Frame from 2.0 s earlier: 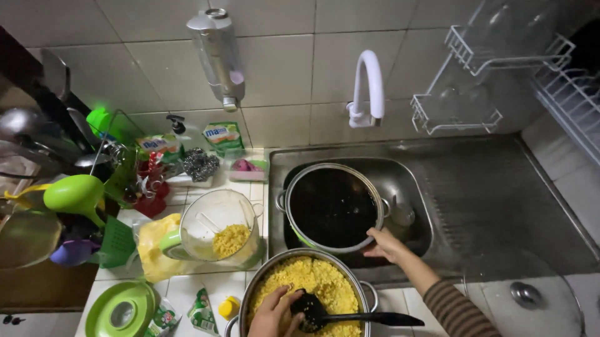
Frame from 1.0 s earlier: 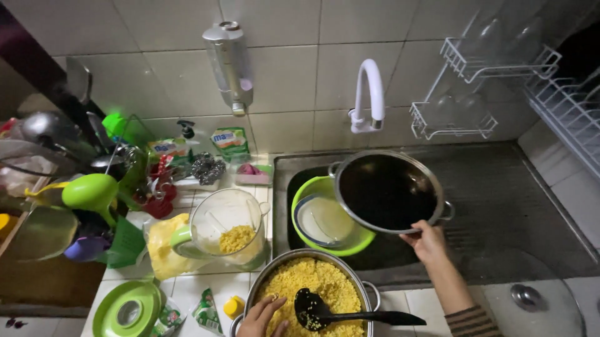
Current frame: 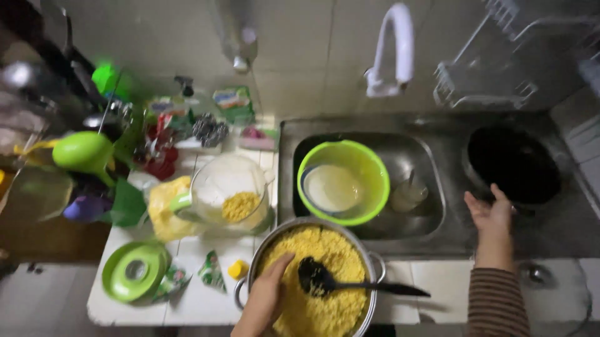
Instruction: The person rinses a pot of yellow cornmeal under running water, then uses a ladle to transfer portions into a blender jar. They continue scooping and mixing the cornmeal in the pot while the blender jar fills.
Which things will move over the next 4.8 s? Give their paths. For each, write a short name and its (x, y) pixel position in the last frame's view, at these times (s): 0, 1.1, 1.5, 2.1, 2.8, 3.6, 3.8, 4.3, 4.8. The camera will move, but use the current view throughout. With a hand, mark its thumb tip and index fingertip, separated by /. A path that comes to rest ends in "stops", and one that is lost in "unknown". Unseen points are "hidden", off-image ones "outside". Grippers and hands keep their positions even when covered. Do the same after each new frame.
black plastic ladle: (358, 286) outside outside (345, 336) (374, 312) (363, 310) (363, 306) (295, 229) (192, 209)
left hand: (273, 291)/(293, 255) (290, 311)/(307, 253) (296, 324)/(316, 258) (319, 294)/(322, 263) (302, 302)/(316, 252) (296, 297)/(306, 250) (298, 294)/(307, 250) (309, 295)/(312, 259) (304, 296)/(309, 259)
right hand: (492, 184)/(490, 187) outside outside outside (442, 328)/(403, 327) (463, 320)/(413, 325) (477, 316)/(424, 320) (444, 184)/(391, 211) (151, 236)/(187, 227)

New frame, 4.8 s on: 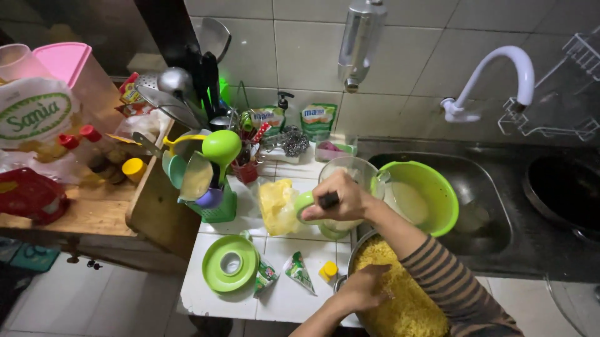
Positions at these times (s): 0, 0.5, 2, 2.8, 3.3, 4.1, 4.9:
black plastic ladle: (331, 198) (493, 223) (471, 311) (489, 300) (494, 309) (533, 308) (354, 194)
left hand: (391, 297)/(389, 265) (384, 296)/(380, 259) (393, 285)/(407, 253) (386, 281)/(400, 250) (378, 267)/(391, 259) (385, 276)/(397, 254) (382, 289)/(389, 261)
right hand: (303, 218)/(327, 214) outside/(575, 195) (517, 311)/(506, 315) (559, 296)/(539, 300) (564, 311)/(543, 313) outside/(597, 307) (329, 199)/(334, 198)

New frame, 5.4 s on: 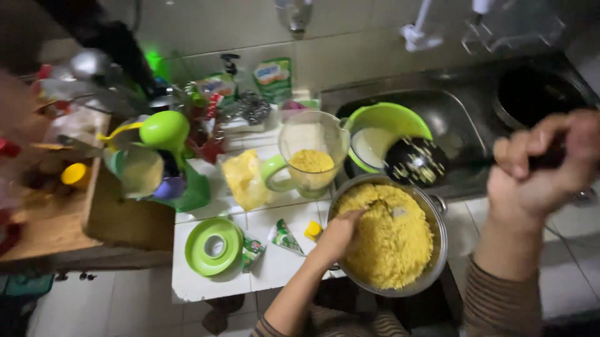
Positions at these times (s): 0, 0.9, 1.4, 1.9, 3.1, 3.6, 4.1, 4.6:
black plastic ladle: (487, 161) (434, 237) (440, 243) (459, 241) (322, 133) (409, 133) (416, 242) (396, 231)
left hand: (352, 235)/(366, 208) (356, 250)/(351, 227) (378, 247)/(382, 218) (369, 222)/(370, 219) (364, 233)/(364, 215) (362, 225)/(361, 210) (359, 215)/(365, 212) (355, 241)/(372, 233)
right hand: (583, 124)/(554, 141) (435, 209)/(430, 225) (485, 228)/(465, 237) (528, 233)/(497, 238) (305, 141)/(308, 146) (469, 116)/(469, 119) (403, 256)/(406, 244) (391, 254)/(391, 243)

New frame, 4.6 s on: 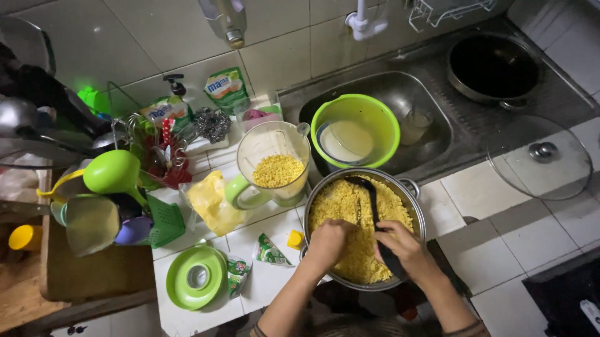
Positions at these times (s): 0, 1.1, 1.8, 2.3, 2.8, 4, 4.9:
black plastic ladle: (377, 223) (395, 225) (411, 226) (430, 223) (449, 216) (304, 172) (402, 250)
left hand: (341, 239)/(357, 228) (355, 210)/(339, 201) (354, 224)/(359, 197) (349, 228)/(353, 194) (358, 224)/(356, 195) (358, 220)/(352, 205) (336, 198)/(347, 202)
right hand: (376, 247)/(374, 237) (386, 247)/(390, 235) (426, 217)/(418, 218) (457, 213)/(442, 215) (486, 204)/(468, 208) (318, 196)/(313, 193) (406, 294)/(407, 286)

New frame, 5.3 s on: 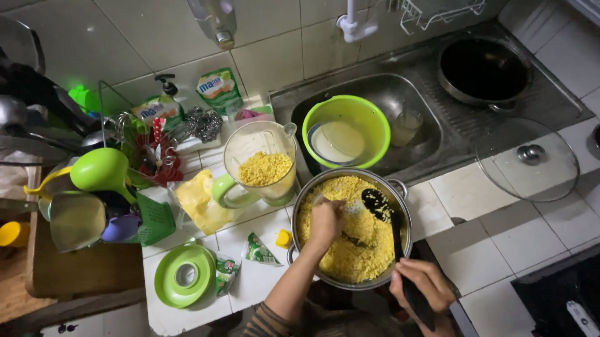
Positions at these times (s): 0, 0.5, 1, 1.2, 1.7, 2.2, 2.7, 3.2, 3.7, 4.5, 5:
black plastic ladle: (397, 242) (350, 228) (357, 232) (370, 225) (373, 226) (411, 241) (401, 212) stops
long dark green cooked leaf: (354, 241) (348, 238) (345, 232) (349, 233) (352, 228) (357, 205) (357, 211) (351, 213) (351, 207) (351, 206) (362, 190)
left hand: (336, 215)/(345, 203) (332, 236)/(339, 230) (330, 229)/(331, 230) (329, 229)/(332, 227) (336, 228)/(338, 230) (350, 207)/(341, 208) (346, 208)/(343, 212) (346, 213)/(345, 213) (332, 207)/(330, 207) (345, 203)/(340, 204) (351, 206)/(348, 210)
right hand: (394, 269)/(395, 265) (366, 254)/(356, 247) (370, 255)/(368, 256) (378, 250)/(376, 251) (376, 259)/(371, 250) (411, 266)/(416, 257) (414, 220)/(417, 229) (355, 214)/(354, 213) (368, 214)/(366, 198) (351, 193)/(351, 193) (369, 171)/(367, 170)

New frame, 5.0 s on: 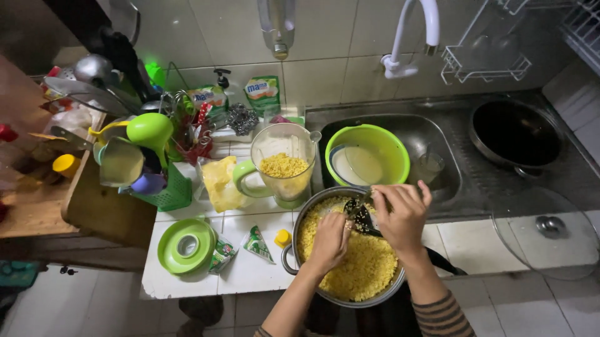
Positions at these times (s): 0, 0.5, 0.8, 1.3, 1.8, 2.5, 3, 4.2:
long dark green cooked leaf: (362, 200) (364, 199) (376, 202) (383, 211) (375, 214) (400, 201) (378, 213) (365, 216)
left hand: (351, 223)/(348, 228) (349, 241)/(348, 206) (362, 215)/(365, 198) (361, 218)/(368, 219) (362, 210)/(370, 215) (345, 233)/(345, 233) (364, 223)/(362, 217) (337, 223)/(337, 223)
right hand: (375, 191)/(373, 190) (377, 197)/(373, 193) (386, 200)/(378, 195) (376, 223)/(379, 192) (370, 213)/(368, 204) (406, 197)/(408, 192) (375, 207)/(373, 206) (388, 215)/(386, 215)

